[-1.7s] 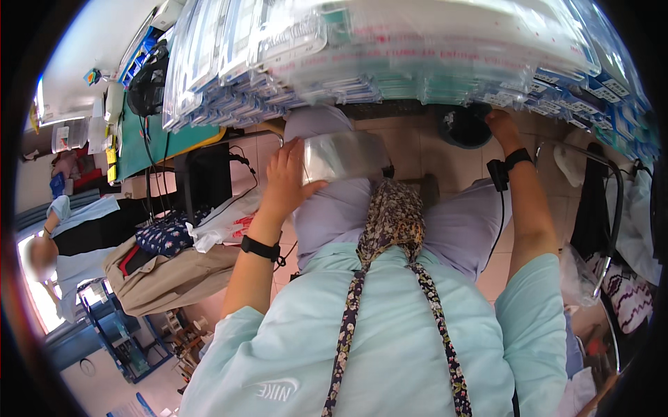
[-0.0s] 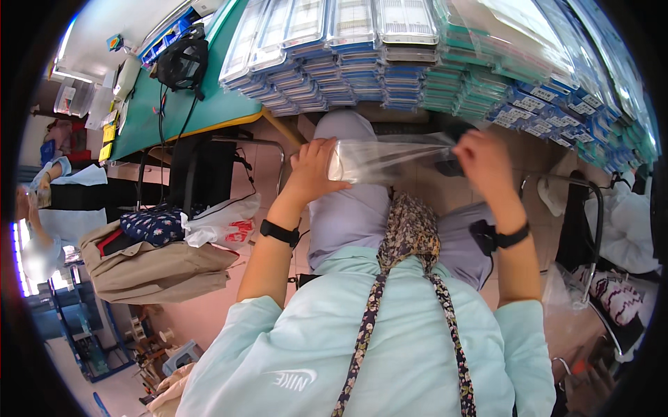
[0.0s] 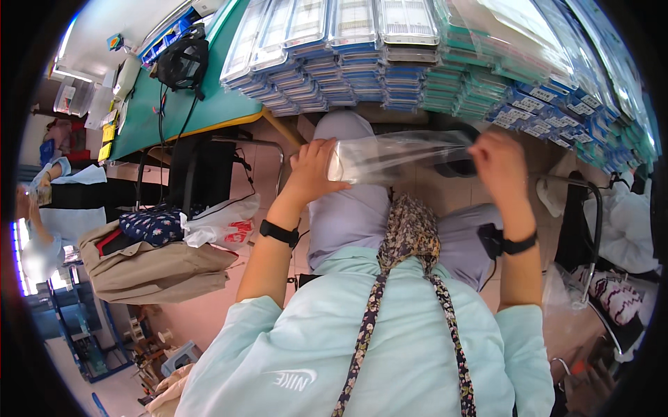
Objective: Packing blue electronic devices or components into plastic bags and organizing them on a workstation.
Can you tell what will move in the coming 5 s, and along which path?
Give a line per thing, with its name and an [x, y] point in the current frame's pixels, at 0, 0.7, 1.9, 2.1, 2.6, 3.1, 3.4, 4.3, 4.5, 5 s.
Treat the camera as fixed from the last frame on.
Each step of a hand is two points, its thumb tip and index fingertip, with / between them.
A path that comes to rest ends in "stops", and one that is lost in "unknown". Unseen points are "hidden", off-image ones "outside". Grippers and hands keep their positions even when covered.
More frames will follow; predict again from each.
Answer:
clear plastic sleeve bag: [405, 155] [520, 208] [479, 250] [479, 247] [492, 213] [490, 221] [487, 236] [490, 249] [489, 252] [489, 256]
left hand: [346, 188]/[335, 140] [404, 267]/[435, 192] [477, 253]/[453, 231] [476, 250]/[453, 226] [472, 242]/[473, 205] [472, 216]/[471, 220] [479, 249]/[466, 245] [471, 261]/[460, 255] [469, 263]/[457, 259] [466, 263]/[446, 253]
right hand: [477, 151]/[485, 152] [505, 277]/[505, 281] [493, 249]/[493, 237] [489, 246]/[489, 234] [499, 209]/[519, 220] [480, 252]/[526, 198] [505, 238]/[513, 221] [524, 238]/[536, 212] [523, 243]/[533, 217] [531, 270]/[543, 211]

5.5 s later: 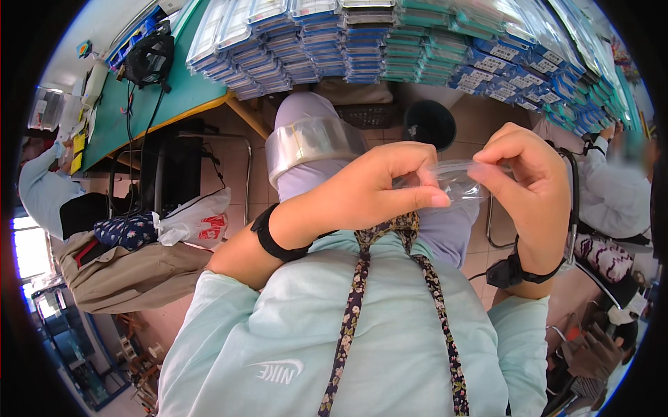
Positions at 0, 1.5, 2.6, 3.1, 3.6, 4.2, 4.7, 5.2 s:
clear plastic sleeve bag: [459, 182] [448, 114] [453, 141] [454, 148] [452, 151] [449, 151] [443, 129] [465, 189]
long blue blister package: hidden [586, 30] [586, 30] [586, 30] [586, 30] [601, 39] hidden [568, 241]
left hand: [439, 204]/[421, 196] [430, 140]/[413, 140] [435, 153]/[421, 160] [437, 156]/[422, 163] [434, 157]/[426, 165] [433, 158]/[426, 167] [429, 137]/[429, 150] [458, 182]/[455, 188]

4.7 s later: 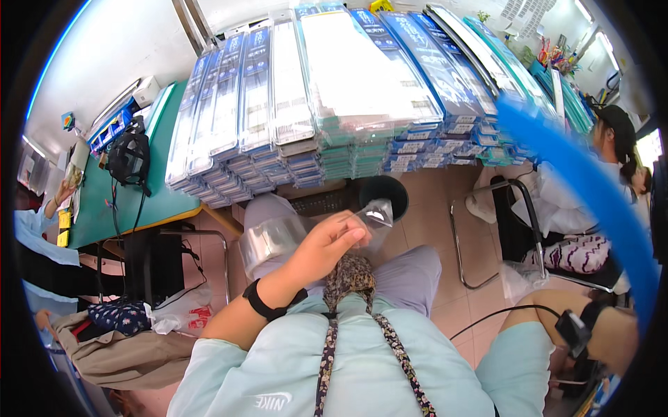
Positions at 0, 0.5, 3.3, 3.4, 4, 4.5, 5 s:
clear plastic sleeve bag: [373, 222] [396, 266] [435, 316] [441, 312] [347, 229] [173, 274] [185, 354]
long blue blister package: [595, 182] [507, 275] [409, 348] [422, 339] [333, 239] [178, 272] [213, 298]
left hand: [361, 232]/[364, 241] [389, 263]/[389, 267] [365, 334]/[342, 293] [363, 332]/[342, 296] [303, 312]/[298, 278] [117, 292]/[118, 224] [118, 347]/[108, 263]
right hand: [627, 161]/[633, 167] [608, 145]/[613, 141] [627, 315]/[642, 259] [616, 321]/[623, 275] [426, 380]/[560, 232] [246, 322]/[249, 296] [153, 343]/[152, 273]

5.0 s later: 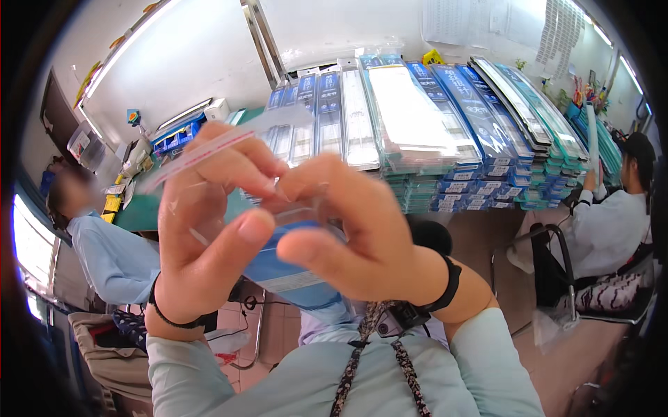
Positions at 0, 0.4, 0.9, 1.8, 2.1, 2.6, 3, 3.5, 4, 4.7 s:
clear plastic sleeve bag: [292, 261] [300, 254] [336, 268] [349, 252] [352, 248] [352, 249] [379, 272] [363, 241] [366, 230] [357, 240]
long blue blister package: [292, 266] [301, 260] [336, 268] [350, 256] [354, 253] [352, 249] [365, 260] [361, 237] [366, 230] [357, 240]
thin red-printed adhesive liner strip: [204, 154] [180, 176] hidden hidden hidden hidden hidden hidden hidden hidden
left hand: [264, 220]/[257, 186] [218, 142]/[232, 160] [275, 184]/[278, 136] [138, 67]/[140, 45] [57, 105]/[63, 102] [343, 288]/[304, 218] [316, 314]/[307, 276] [285, 300]/[298, 296] [278, 293]/[288, 293] [283, 282]/[282, 295]
right hand: [265, 251]/[279, 209] [306, 143]/[299, 186] [391, 163]/[285, 162] [386, 211]/[342, 172] [377, 130]/[342, 123] [327, 260]/[332, 199] [331, 288]/[338, 257] [442, 281]/[388, 238] [388, 235]/[361, 224] [374, 233]/[356, 224]

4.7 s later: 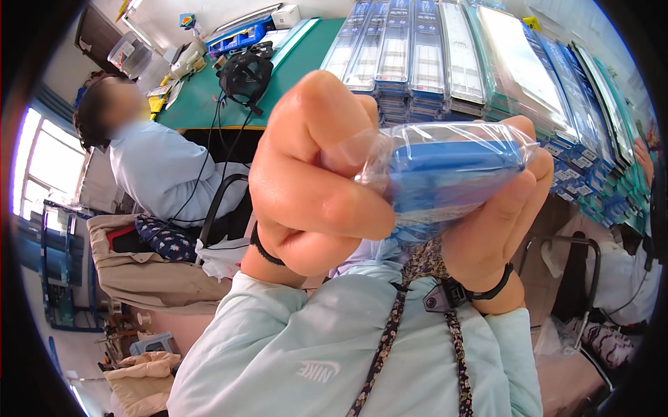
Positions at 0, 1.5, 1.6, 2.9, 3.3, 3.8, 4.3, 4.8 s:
clear plastic sleeve bag: [444, 177] [522, 202] [555, 220] [351, 39] [344, 46] stops
long blue blister package: [444, 177] [520, 212] [554, 226] [351, 39] [344, 46] stops
clear plastic sleeve bag: hidden hidden hidden [377, 188] [377, 188] [398, 191] [523, 204] [523, 189]
left hand: [382, 208]/[381, 228] [335, 167]/[325, 175] [329, 163]/[316, 173] [357, 84]/[359, 59] [354, 89]/[350, 75] [388, 212]/[386, 171] [385, 212]/[386, 171] [460, 242]/[457, 177]
right hand: [535, 179]/[490, 158] [443, 250]/[441, 221] [488, 238]/[473, 206] [392, 171]/[386, 158] [404, 211]/[415, 204] [424, 202]/[430, 201] [614, 259]/[614, 258] [520, 246]/[519, 242]

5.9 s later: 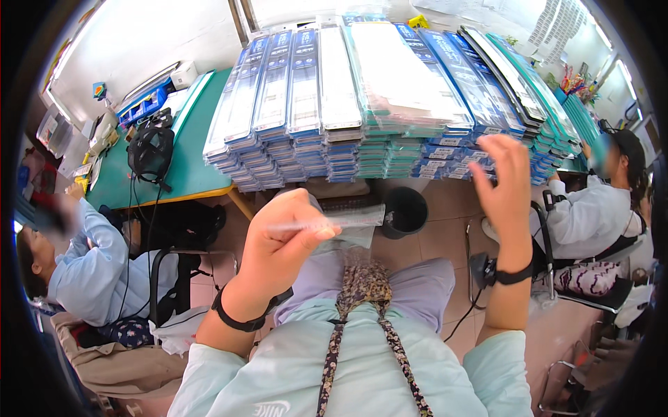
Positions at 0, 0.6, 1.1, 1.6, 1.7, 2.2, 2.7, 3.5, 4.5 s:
clear plastic sleeve bag: [339, 224] [346, 245] [354, 241] [356, 245] [357, 245] [347, 240] [337, 238] [343, 236] [338, 398]
long black-edged white package: [506, 73] [506, 73] [506, 73] [506, 73] [506, 73] [504, 71] [489, 67] [472, 76] [492, 84]
left hand: [330, 231]/[331, 234] [347, 254]/[333, 246] [354, 251]/[340, 247] [355, 251]/[343, 248] [355, 250]/[344, 247] [350, 243]/[341, 240] [341, 240]/[329, 240] [344, 239]/[334, 239] [300, 368]/[325, 376]
right hand: [478, 169]/[483, 144] [522, 142]/[518, 116] [517, 141]/[515, 120] [521, 141]/[518, 125] [525, 136]/[525, 121] [517, 109]/[543, 99] [507, 98]/[521, 94] [490, 126]/[501, 99] [557, 123]/[573, 116]

